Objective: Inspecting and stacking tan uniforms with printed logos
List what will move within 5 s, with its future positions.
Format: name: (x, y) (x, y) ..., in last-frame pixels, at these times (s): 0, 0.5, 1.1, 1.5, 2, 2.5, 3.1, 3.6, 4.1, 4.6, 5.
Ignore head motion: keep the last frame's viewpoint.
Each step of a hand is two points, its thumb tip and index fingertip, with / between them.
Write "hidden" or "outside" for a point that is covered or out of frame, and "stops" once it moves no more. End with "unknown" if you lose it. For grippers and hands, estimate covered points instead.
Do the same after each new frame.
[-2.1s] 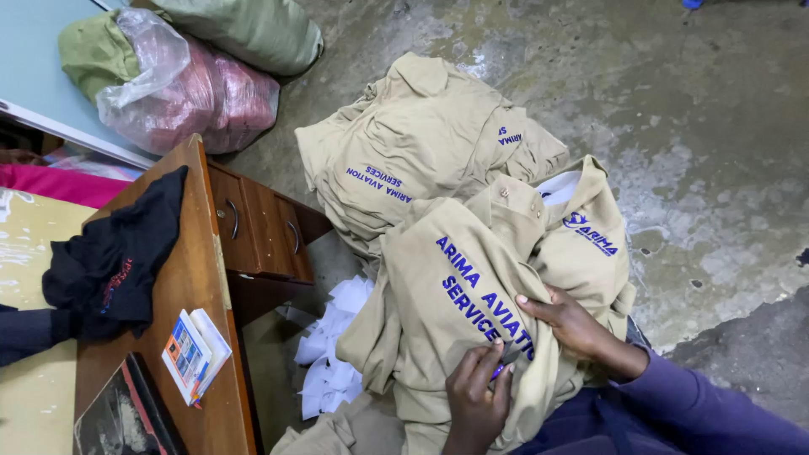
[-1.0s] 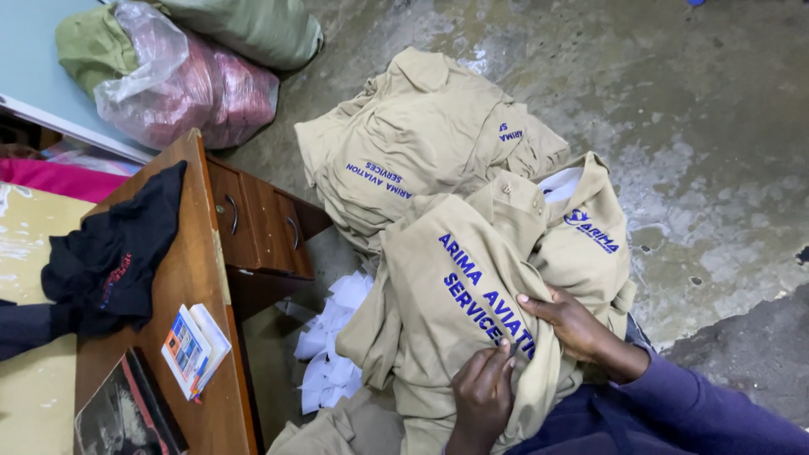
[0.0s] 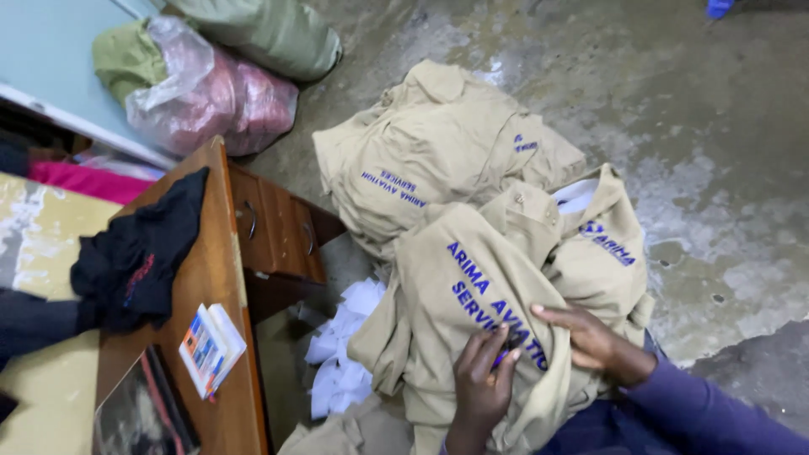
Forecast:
purple thread snips: (506, 348) (469, 339) (469, 337) (469, 339) (470, 340) (467, 342) (474, 358) (475, 353) (473, 364) (483, 381) (482, 380)
left hand: (513, 350)/(506, 326) (478, 336)/(467, 315) (476, 335)/(465, 314) (478, 336)/(467, 315) (474, 332)/(472, 319) (477, 337)/(467, 317) (481, 355)/(473, 336) (478, 349)/(478, 336) (482, 362)/(473, 338) (483, 383)/(483, 362) (486, 381)/(483, 360)
right hand: (533, 313)/(510, 316) (511, 319)/(497, 323) (514, 318)/(496, 323) (515, 316)/(492, 322) (514, 320)/(493, 322) (513, 317)/(495, 319) (512, 317)/(496, 319) (513, 317)/(495, 321) (515, 313)/(487, 320) (523, 331)/(504, 339) (525, 331)/(507, 336)

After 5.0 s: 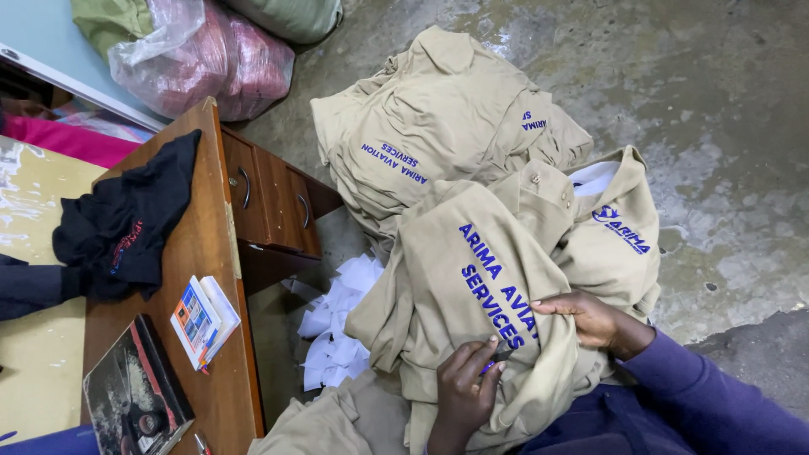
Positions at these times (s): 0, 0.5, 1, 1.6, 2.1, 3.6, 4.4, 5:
tan polo shirt with blue logo: (477, 303) (477, 303) (473, 304) (480, 306) (478, 305) (483, 303) (482, 285) (467, 322)
purple thread snips: (494, 359) (493, 355) (505, 351) (461, 314) (462, 312) (464, 304) (416, 306) (367, 327)
left hand: (498, 360)/(496, 339) (498, 356)/(495, 336) (512, 352)/(509, 333) (468, 312)/(464, 292) (471, 310)/(464, 290) (473, 299)/(467, 280) (454, 302)/(419, 260) (383, 327)/(379, 300)
right hand: (535, 311)/(515, 315) (535, 311)/(516, 315) (531, 266)/(502, 281) (508, 293)/(491, 299) (507, 292)/(495, 298) (508, 301)/(485, 282) (493, 336)/(485, 308) (456, 370)/(455, 352)

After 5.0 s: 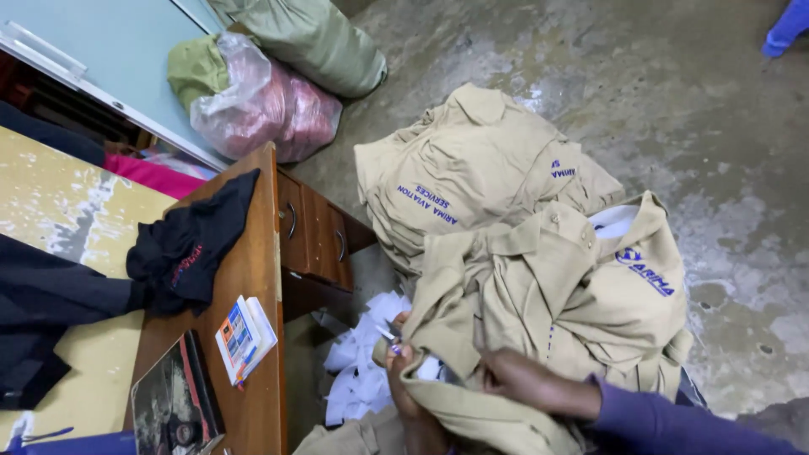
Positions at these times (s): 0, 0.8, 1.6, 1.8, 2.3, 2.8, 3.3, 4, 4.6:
tan polo shirt with blue logo: (487, 348) (485, 345) (506, 335) (515, 331) (511, 343) (501, 339) (505, 345) (498, 348) (505, 339)
purple thread snips: (393, 345) (436, 398) (452, 354) (456, 343) (467, 314) (491, 350) (469, 363) (451, 342) (486, 319)
left hand: (408, 346)/(406, 322) (461, 397)/(459, 375) (366, 272)/(368, 265) (511, 444)/(540, 436) (476, 299)/(467, 277) (510, 335)/(519, 313) (490, 354)/(446, 321) (474, 328)/(470, 339) (503, 306)/(492, 323)
right hand: (475, 394)/(474, 377) (494, 288)/(472, 256) (569, 256)/(570, 277) (571, 274)/(555, 274) (558, 356)/(540, 341) (564, 407)/(525, 357) (551, 357)/(539, 348) (535, 364)/(535, 318) (572, 317)/(550, 311)

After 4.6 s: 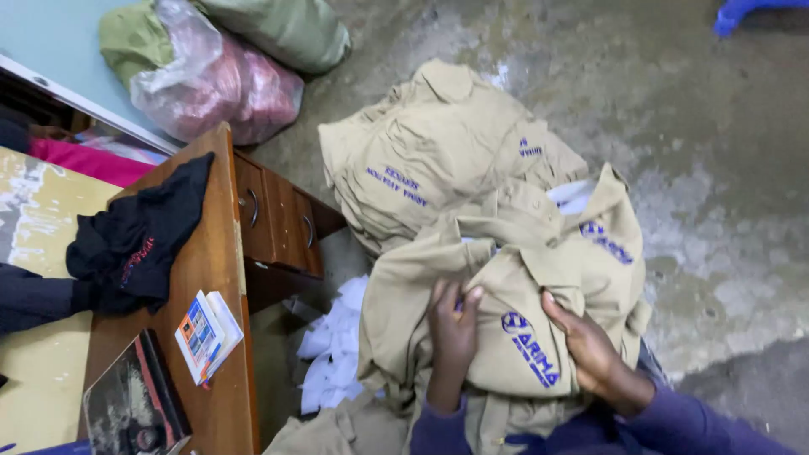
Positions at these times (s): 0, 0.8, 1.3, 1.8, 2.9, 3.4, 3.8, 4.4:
tan polo shirt with blue logo: (478, 322) (467, 316) (461, 317) stops
purple thread snips: (459, 303) (464, 331) (500, 341) (502, 342) (494, 340) (493, 340) (489, 351) (492, 354)
left hand: (476, 289)/(465, 307) (472, 329)/(447, 289) (505, 352)/(485, 324) (508, 351)/(485, 326) (500, 353)/(479, 331) (498, 353)/(480, 331) (493, 361)/(476, 333) (492, 369)/(480, 339)
right hand: (542, 298)/(521, 293) (513, 313)/(501, 292) (507, 315)/(504, 285) (508, 320)/(505, 304) stops

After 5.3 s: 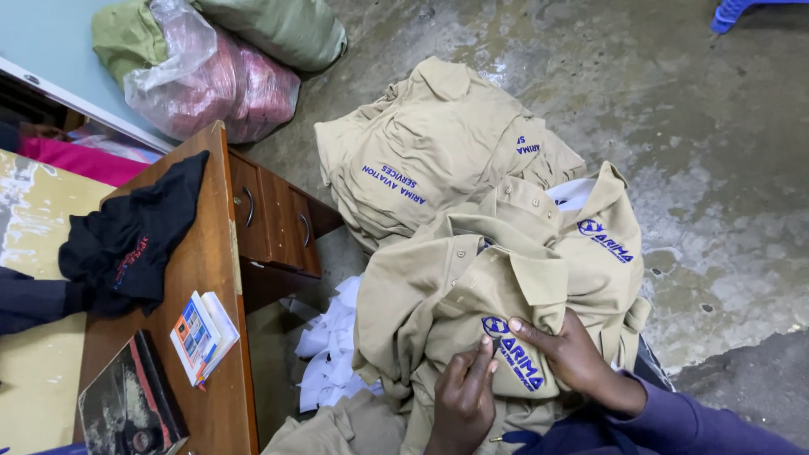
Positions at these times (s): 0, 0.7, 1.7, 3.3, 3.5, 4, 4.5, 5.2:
tan polo shirt with blue logo: (461, 322) (462, 318) (466, 317) (484, 327) (476, 308) (441, 274) (443, 267) (451, 272)
tan polo shirt with blue logo: (429, 143) (429, 143) (429, 143) (429, 143) (429, 143) (417, 128) (420, 137) (416, 136)
purple thread snips: (493, 353) (507, 376) (507, 367) (419, 330) (425, 322) (386, 234) (386, 228) (385, 218)
left hand: (492, 363)/(487, 340) (506, 385)/(498, 356) (504, 381)/(499, 357) (432, 322)/(435, 303) (437, 318)/(446, 300) (386, 208)/(391, 201) (365, 220)/(379, 227) (368, 213)/(374, 211)
right hand: (511, 324)/(505, 304) (510, 308)/(500, 292) (513, 309)/(505, 309) (569, 280)/(555, 253) (413, 259)/(420, 258) (425, 261)/(431, 250) (430, 263)/(437, 249) (435, 242)/(453, 200)

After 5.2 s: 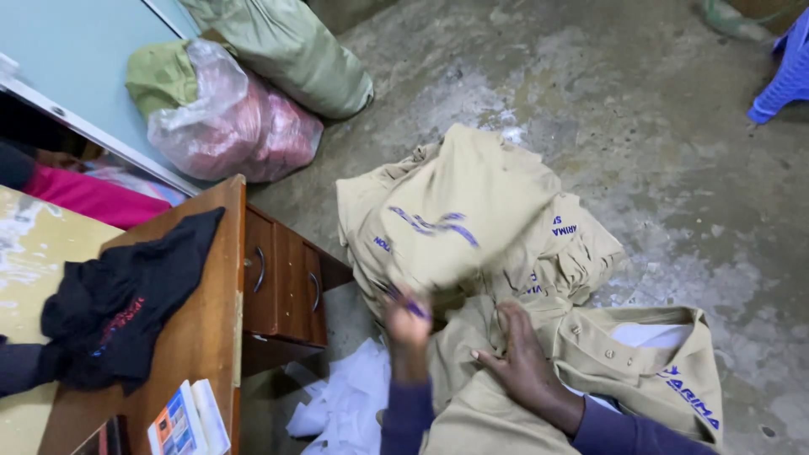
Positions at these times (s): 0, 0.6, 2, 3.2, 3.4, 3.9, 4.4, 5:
tan polo shirt with blue logo: (493, 398) outside hidden hidden hidden hidden hidden hidden
tan polo shirt with blue logo: (455, 221) outside outside outside outside outside outside outside
purple thread snips: (411, 306) hidden hidden outside outside outside outside outside
right hand: (475, 357)/(498, 309) outside outside outside outside outside outside outside

